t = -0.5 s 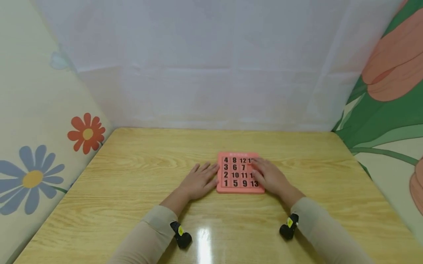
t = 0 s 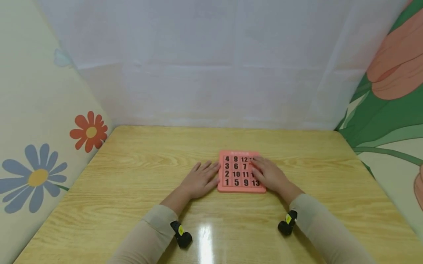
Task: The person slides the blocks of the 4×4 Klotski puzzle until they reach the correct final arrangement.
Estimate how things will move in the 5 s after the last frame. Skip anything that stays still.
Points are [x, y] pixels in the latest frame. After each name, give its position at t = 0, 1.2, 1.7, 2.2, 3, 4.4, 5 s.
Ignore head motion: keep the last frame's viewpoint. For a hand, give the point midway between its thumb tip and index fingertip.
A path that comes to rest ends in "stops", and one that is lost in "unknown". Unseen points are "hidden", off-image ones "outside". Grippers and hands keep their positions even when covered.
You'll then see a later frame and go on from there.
pink number 12 tile: [244, 159] [244, 159] [244, 159] [244, 160] [246, 160] hidden [254, 160]

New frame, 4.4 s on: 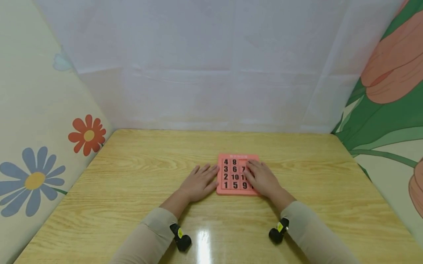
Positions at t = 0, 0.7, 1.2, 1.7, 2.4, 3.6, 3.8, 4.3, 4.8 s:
right hand: [231, 166] [217, 166] [217, 167] [220, 167] [224, 167] [211, 167] [211, 166] [215, 167] [217, 167]

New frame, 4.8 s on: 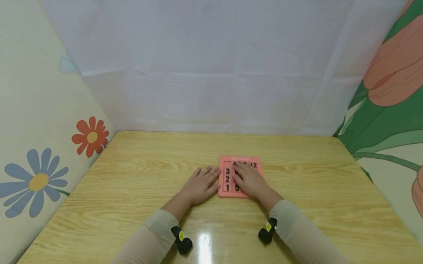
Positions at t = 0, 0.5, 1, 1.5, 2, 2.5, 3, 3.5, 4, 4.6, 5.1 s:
right hand: [219, 169] [221, 169] [216, 174] [214, 175] [214, 172] [213, 169] [214, 168] [214, 175] [215, 183] [214, 180] [214, 177]

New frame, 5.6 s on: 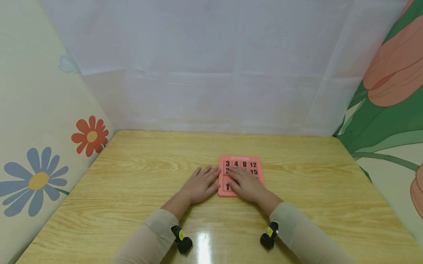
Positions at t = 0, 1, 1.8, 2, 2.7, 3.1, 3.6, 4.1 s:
right hand: [213, 175] [215, 188] stops

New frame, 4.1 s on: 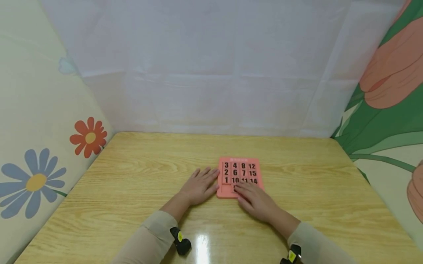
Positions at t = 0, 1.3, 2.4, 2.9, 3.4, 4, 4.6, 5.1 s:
pink number 5 tile: [235, 188] [227, 189] stops

